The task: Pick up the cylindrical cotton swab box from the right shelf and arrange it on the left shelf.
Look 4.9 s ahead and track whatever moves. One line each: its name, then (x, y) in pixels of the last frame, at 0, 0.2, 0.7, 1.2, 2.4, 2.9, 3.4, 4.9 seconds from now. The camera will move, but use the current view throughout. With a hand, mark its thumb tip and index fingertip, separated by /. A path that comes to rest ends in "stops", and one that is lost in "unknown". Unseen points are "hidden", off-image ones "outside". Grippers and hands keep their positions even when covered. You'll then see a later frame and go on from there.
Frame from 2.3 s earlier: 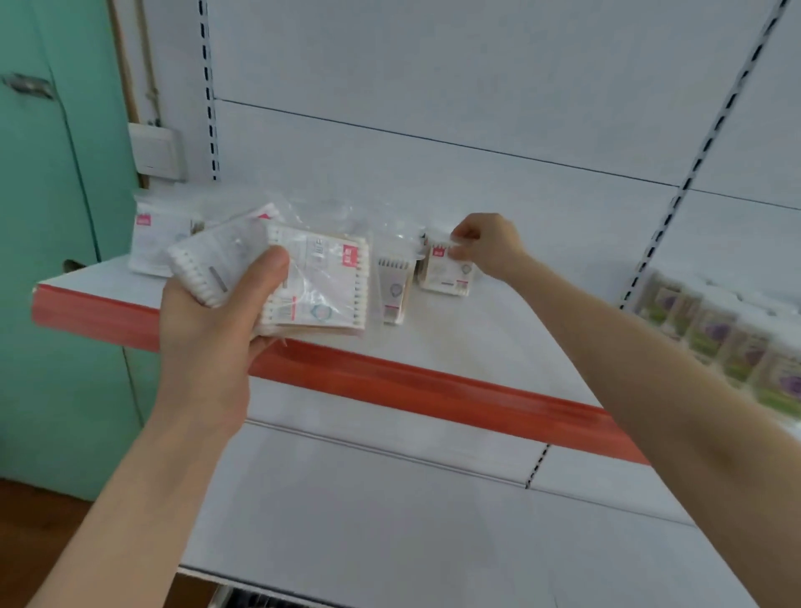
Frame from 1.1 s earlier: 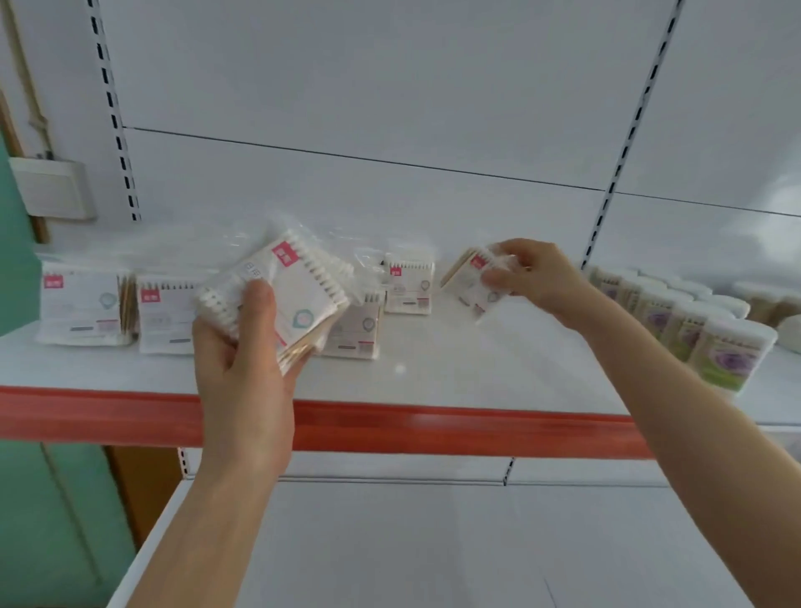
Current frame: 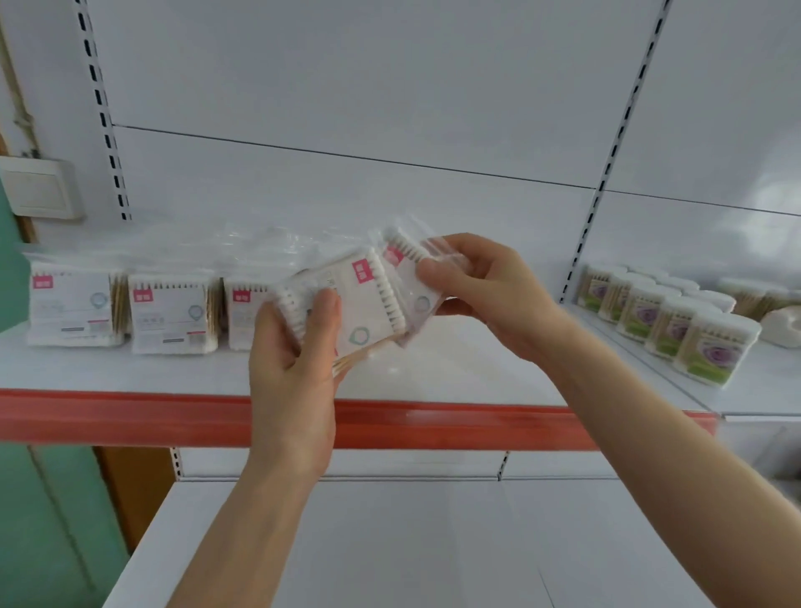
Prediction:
flat cotton swab packet: (411, 272) (429, 287) (407, 301) hidden hidden hidden hidden hidden
flat cotton swab packet: (344, 305) (303, 325) (300, 348) (392, 313) (409, 310) (401, 308) stops
cylindrical cotton swab box: hidden hidden hidden hidden (792, 327) (792, 327) (792, 327) (715, 339)
left hand: (330, 292)/(326, 277) (296, 303)/(274, 292) (282, 335)/(251, 337) (372, 311)/(347, 319) (381, 375)/(363, 390) (725, 431)/(670, 416) outside outside
right hand: (419, 267)/(416, 256) (448, 271)/(447, 258) (412, 278)/(417, 267) (427, 272)/(427, 270) (427, 274)/(442, 250) outside/(796, 267) outside outside

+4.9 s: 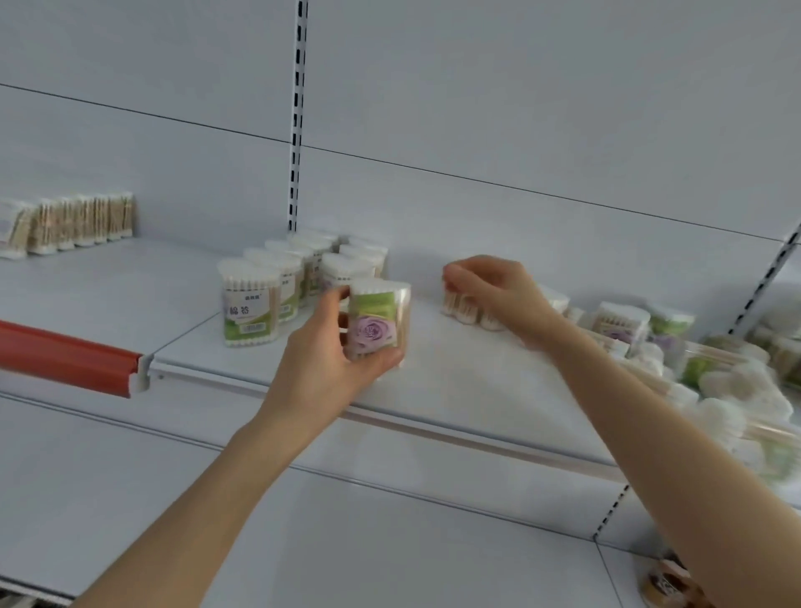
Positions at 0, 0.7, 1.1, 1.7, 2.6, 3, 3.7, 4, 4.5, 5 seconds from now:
cylindrical cotton swab box: (377, 320) (325, 316) (329, 314) (287, 326) (240, 318) (303, 301) (343, 317) (319, 312) stops
cylindrical cotton swab box: (462, 301) (444, 297) (442, 326) (408, 334) (332, 293) (331, 286) (331, 276) stops
left hand: (401, 351)/(367, 290) (337, 344)/(313, 264) (348, 342)/(322, 270) (309, 351)/(270, 277) (248, 348)/(215, 292) (291, 325)/(238, 268) (296, 367)/(297, 349) (297, 377)/(293, 390) (296, 375)/(290, 391) (295, 362)/(296, 359)
right hand: (449, 271)/(443, 276) (436, 280)/(444, 249) (441, 312)/(459, 307) (409, 334)/(410, 302) (326, 243)/(325, 239) (334, 293)/(326, 284) (326, 314)/(342, 275) (294, 311)/(317, 274) (294, 313)/(322, 274) (384, 215)/(385, 227)

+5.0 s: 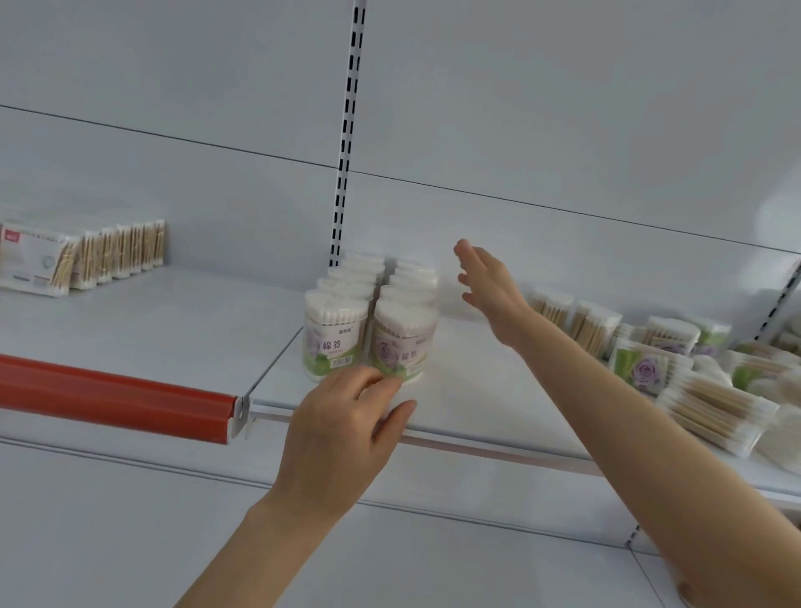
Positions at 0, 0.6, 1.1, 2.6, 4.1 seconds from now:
cylindrical cotton swab box: (593, 328) (593, 328) (593, 328) (581, 318) (582, 347)
cylindrical cotton swab box: (549, 310) (549, 310) (549, 310) (549, 310) (520, 308)
left hand: (406, 396)/(393, 392) (421, 402)/(401, 378) (418, 399)/(398, 381) (637, 342)/(596, 312) (548, 321)/(538, 300)
right hand: (457, 241)/(448, 251) (427, 238)/(410, 265) (432, 242)/(429, 261) (604, 287)/(577, 289) (549, 279)/(523, 268)

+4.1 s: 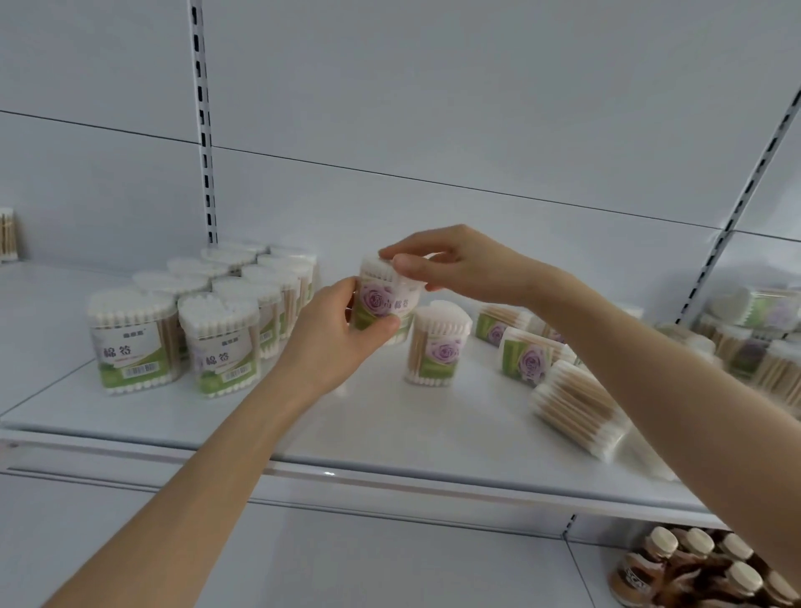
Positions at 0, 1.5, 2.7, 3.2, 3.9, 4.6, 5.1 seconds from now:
cylindrical cotton swab box: (438, 342) (367, 355) (366, 298) (333, 296) stops
cylindrical cotton swab box: (387, 298) (352, 285) (350, 276) stops
cylindrical cotton swab box: (581, 409) (581, 409) (581, 409) (581, 409) (581, 409) (556, 361) (641, 280)
cylindrical cotton swab box: (534, 359) (534, 359) (534, 359) (534, 359) (534, 359) (544, 363) (551, 366)
left hand: (399, 313)/(390, 289) (384, 364)/(364, 319) (370, 357)/(354, 321) (375, 395)/(355, 386) (391, 392)/(365, 395) (572, 403)/(534, 359) (564, 386)/(563, 327)
right hand: (392, 264)/(375, 253) (338, 281)/(344, 256) (363, 285)/(368, 264) (320, 282)/(338, 268) (540, 353)/(552, 334) (616, 340)/(569, 332) (652, 259)/(659, 251)

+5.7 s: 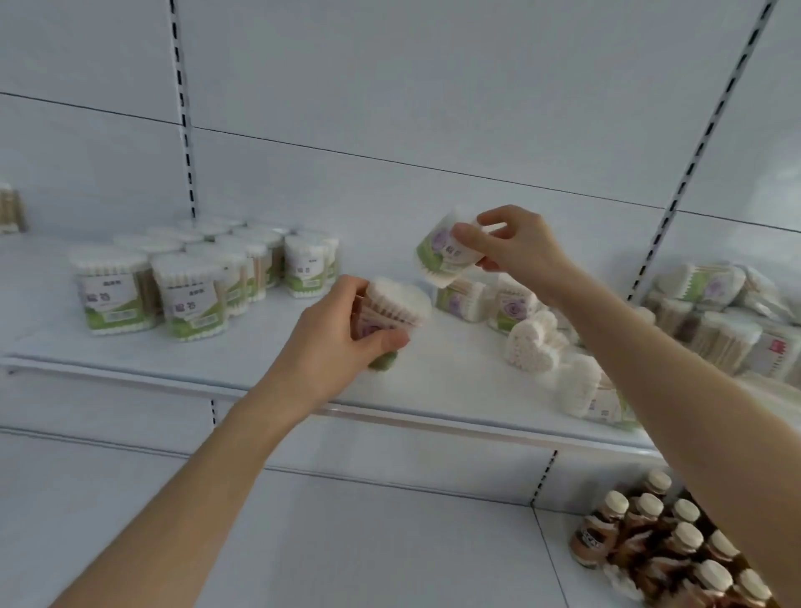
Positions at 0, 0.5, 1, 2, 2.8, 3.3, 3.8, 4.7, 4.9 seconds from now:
cylindrical cotton swab box: (451, 248) (282, 260) (214, 251) hidden hidden hidden hidden hidden hidden
cylindrical cotton swab box: (389, 322) (234, 329) (241, 318) (281, 293) (280, 289) (280, 289) (280, 289) (280, 289) hidden
cylindrical cotton swab box: (597, 391) (597, 391) (597, 391) (597, 391) (598, 389) (510, 349) (368, 373) (29, 434) outside
cylindrical cotton swab box: (534, 342) (534, 342) (534, 342) (534, 342) (534, 342) (534, 342) (464, 326) (274, 316) (265, 307)
left hand: (410, 331)/(385, 292) (226, 335)/(239, 290) (236, 314)/(240, 287) (256, 371)/(256, 389) (498, 403)/(496, 371) (521, 380)/(503, 308) (375, 391)/(358, 305) (72, 487)/(149, 370) (37, 486)/(121, 370)
right hand: (453, 224)/(471, 221) (270, 260)/(303, 248) (287, 203)/(295, 227) (258, 268)/(288, 255) (584, 406)/(590, 358) (547, 317)/(555, 308) (456, 303)/(451, 332) (255, 294)/(279, 269) (236, 291)/(263, 265)

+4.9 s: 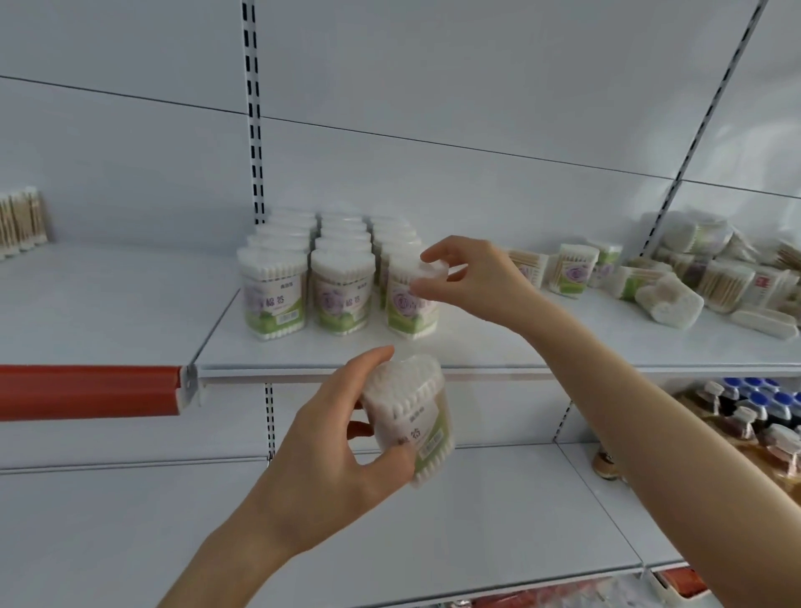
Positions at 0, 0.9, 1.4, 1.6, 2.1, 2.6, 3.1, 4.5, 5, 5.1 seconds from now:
cylindrical cotton swab box: (409, 416) (413, 384) (566, 311) (587, 282) (469, 241) (452, 244) stops
cylindrical cotton swab box: (573, 270) (573, 270) (573, 270) (573, 270) (573, 270) (573, 270) (573, 270) (484, 279) (467, 303) (466, 308)
cylindrical cotton swab box: (528, 267) (528, 267) (528, 267) (528, 267) (528, 267) (528, 267) (528, 267) (553, 259) (502, 270) (481, 259)
left hand: (418, 458)/(411, 357) (428, 428)/(400, 330) (544, 319)/(518, 263) (545, 312)/(527, 269) (512, 330)/(490, 314) (533, 328)/(497, 314) (528, 328)/(496, 315) (565, 290)/(516, 273) (556, 318)/(508, 298) (550, 323)/(508, 302)
right hand: (409, 280)/(416, 254) (415, 266)/(421, 237) (527, 286)/(529, 263) (553, 269)/(557, 249) (442, 229)/(440, 214) (428, 237)/(421, 225) (505, 259)/(506, 241) (553, 244)/(549, 235) (503, 269)/(486, 241) (486, 268)/(469, 239)

